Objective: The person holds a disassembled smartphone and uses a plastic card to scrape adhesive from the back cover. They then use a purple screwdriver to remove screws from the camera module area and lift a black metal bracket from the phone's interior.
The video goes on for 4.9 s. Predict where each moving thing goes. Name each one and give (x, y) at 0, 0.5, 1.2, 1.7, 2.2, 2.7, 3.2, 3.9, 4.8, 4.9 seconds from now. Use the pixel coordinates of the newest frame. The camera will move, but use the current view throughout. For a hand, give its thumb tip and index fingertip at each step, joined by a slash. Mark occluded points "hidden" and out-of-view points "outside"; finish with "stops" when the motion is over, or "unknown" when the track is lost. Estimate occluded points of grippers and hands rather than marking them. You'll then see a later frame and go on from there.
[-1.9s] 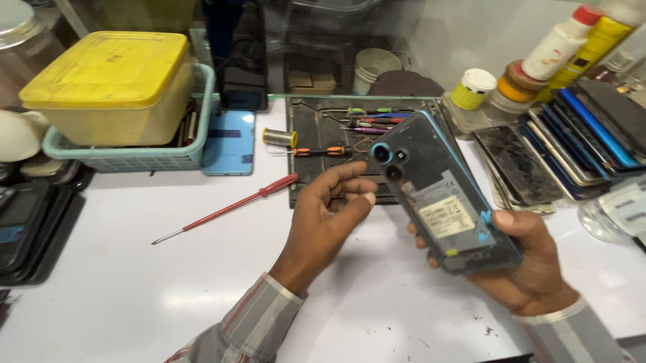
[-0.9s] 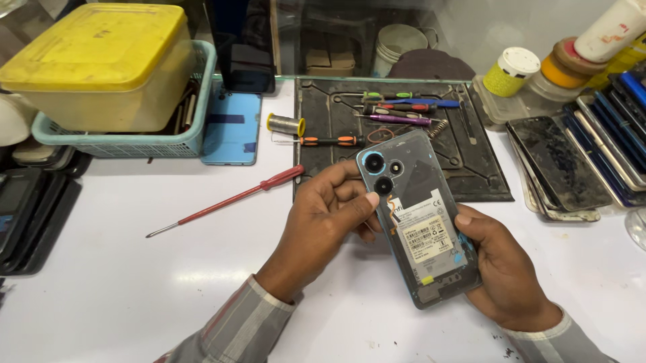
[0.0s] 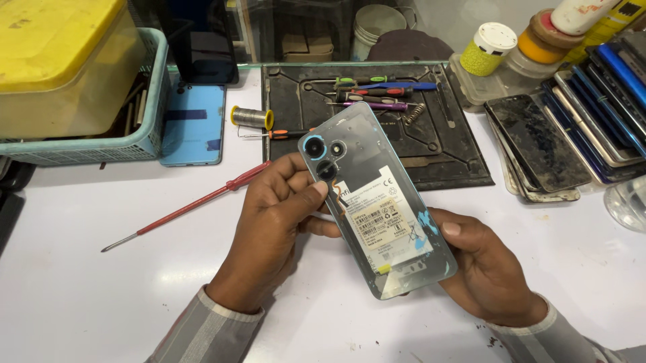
smartphone with transparent back: (378, 200) (373, 196) (359, 212) (329, 198) stops
black plastic card with gold lettering: hidden hidden (378, 134) (378, 134) (378, 134) (374, 137) (382, 137) (378, 139) (428, 175) (429, 168)
left hand: (324, 183)/(332, 164) (322, 184)/(327, 161) (332, 189)/(335, 170) (297, 173)/(300, 160) (299, 172)/(302, 163) (300, 171)/(300, 161) (299, 171)/(298, 160) stops
right hand: (451, 225)/(392, 217) (445, 222)/(387, 226) (412, 225)/(382, 213) (391, 142)/(394, 123) (386, 145)/(393, 116) (383, 151)/(390, 114) (390, 156)/(401, 122) (397, 149)/(403, 115) (442, 186)/(443, 184) (450, 185)/(446, 171)

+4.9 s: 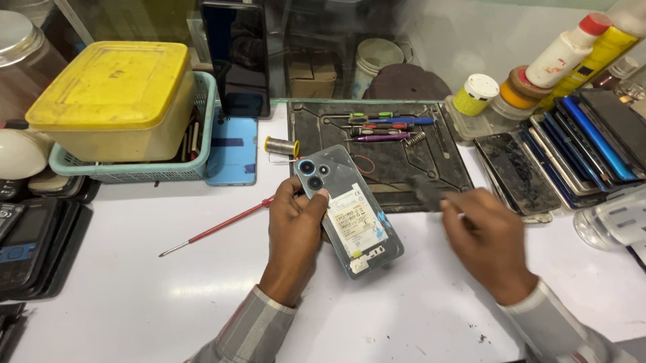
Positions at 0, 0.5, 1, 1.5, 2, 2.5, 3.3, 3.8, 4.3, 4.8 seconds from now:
smartphone with transparent back: (349, 212) (347, 210) (352, 214) (361, 218) (345, 210) (347, 204) stops
black plastic card with gold lettering: (430, 193) (437, 203) (431, 197) (433, 194) (440, 200) (434, 211) (427, 220) (429, 224) (451, 202) (432, 207)
left hand: (324, 189)/(320, 179) (322, 189)/(318, 180) (329, 194)/(326, 183) (337, 196)/(334, 180) (313, 184)/(324, 186) (357, 210)/(342, 183) (366, 217)/(350, 192) (368, 219)/(355, 196) (360, 214)/(348, 192) (362, 214)/(347, 190)
right hand: (446, 207)/(443, 196) (460, 216)/(452, 208) (452, 208)/(442, 202) (456, 206)/(450, 202) (449, 198)/(439, 194) (440, 203)/(425, 204) (403, 237)/(402, 225) (399, 237)/(400, 230) (435, 212)/(443, 207) (444, 210)/(445, 201)

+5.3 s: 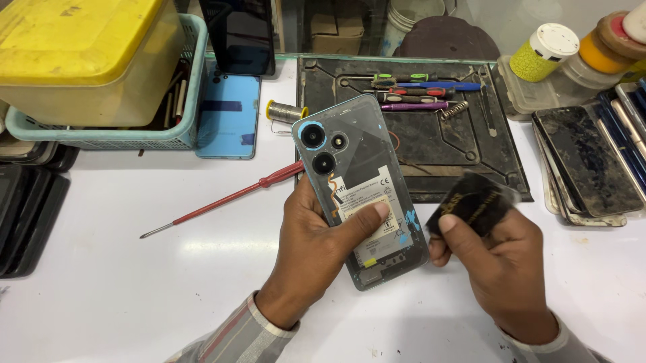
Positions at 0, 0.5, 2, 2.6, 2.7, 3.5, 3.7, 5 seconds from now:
black plastic card with gold lettering: (472, 207) (478, 220) (471, 237) (472, 237) (471, 237) (463, 243) (464, 244) (460, 217)
right hand: (447, 222)/(440, 223) (436, 230)/(435, 220) (430, 228)/(437, 220) (429, 229)/(438, 220) (428, 229)/(438, 218) (425, 230)/(430, 218) (423, 229)/(428, 220) (423, 235)/(417, 233)

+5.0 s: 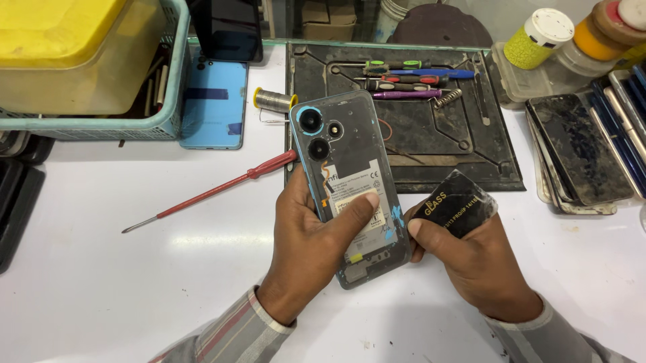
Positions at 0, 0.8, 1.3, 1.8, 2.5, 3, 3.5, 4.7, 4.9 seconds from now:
black plastic card with gold lettering: (453, 207) (457, 216) (470, 218) (467, 239) (458, 236) (442, 245) (461, 216) (468, 221) (463, 224)
left hand: (370, 198)/(356, 169) (370, 195)/(358, 165) (366, 189)/(391, 185) (377, 210)/(389, 180) (380, 215)/(393, 196) (382, 218)/(393, 201) (381, 215)/(396, 194) (377, 217)/(384, 197) (382, 217)/(382, 202)
right hand: (415, 226)/(410, 224) (413, 221)/(413, 222) (425, 225)/(421, 220) (421, 228)/(427, 224) (410, 233)/(414, 229) (402, 232)/(408, 228) (419, 219)/(418, 220) (425, 231)/(423, 230) (418, 234)/(419, 230)

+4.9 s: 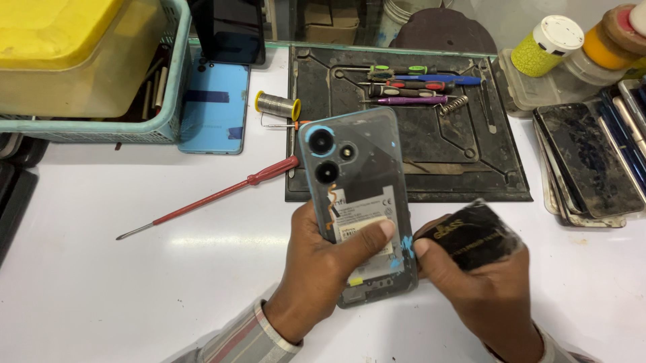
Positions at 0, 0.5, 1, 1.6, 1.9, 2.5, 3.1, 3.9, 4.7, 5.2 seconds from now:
smartphone with transparent back: (358, 208) (360, 208) (338, 193) (341, 199) (334, 199) (359, 210) (376, 226) (383, 235) (382, 240) (380, 243)
black plastic card with gold lettering: (469, 236) (462, 231) (452, 238) (442, 233) (441, 224) (446, 215) (459, 207) (470, 203) stops
left hand: (387, 228)/(387, 212) (380, 221)/(379, 200) (358, 195)/(359, 176) (349, 191)/(382, 181) (333, 193)/(372, 158) (354, 187)/(383, 198) (392, 244)/(399, 217) (404, 252)/(383, 189) (429, 271)/(353, 159) (415, 273)/(344, 161)
right hand: (422, 245)/(423, 240) (428, 246)/(420, 242) (418, 257)/(402, 256) (416, 255)/(415, 258) (420, 239)/(416, 252) (437, 228)/(422, 240) (440, 222)/(427, 234) (443, 217)/(433, 231) (444, 220)/(430, 230) (449, 223)/(434, 232)

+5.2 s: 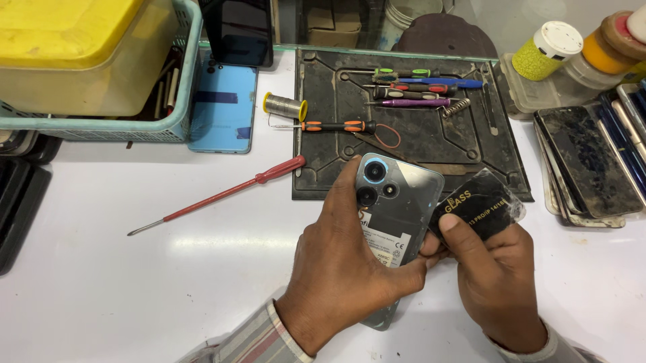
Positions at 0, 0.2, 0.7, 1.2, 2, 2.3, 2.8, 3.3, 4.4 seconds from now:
smartphone with transparent back: (386, 240) (385, 240) (391, 245) (395, 250) (397, 248) (398, 248) (406, 253) (399, 243) (354, 199)
black plastic card with gold lettering: (475, 207) (476, 207) (495, 200) (503, 190) (504, 187) (511, 190) (514, 187) (514, 184) (465, 192)
left hand: (420, 269)/(350, 160) (420, 266)/(350, 157) (419, 277)/(360, 163) (415, 288)/(374, 169) (403, 286)/(392, 180) (406, 288)/(399, 179) (404, 301)/(418, 191) (392, 286)/(391, 179) (305, 158)/(321, 120)
right hand: (452, 222)/(437, 231) (454, 222)/(440, 230) (470, 210)/(450, 218) (481, 202)/(459, 195) (481, 201)/(470, 199) (491, 200)/(476, 201) (489, 199)/(475, 206) (479, 195)/(477, 195) (449, 197)/(435, 198)

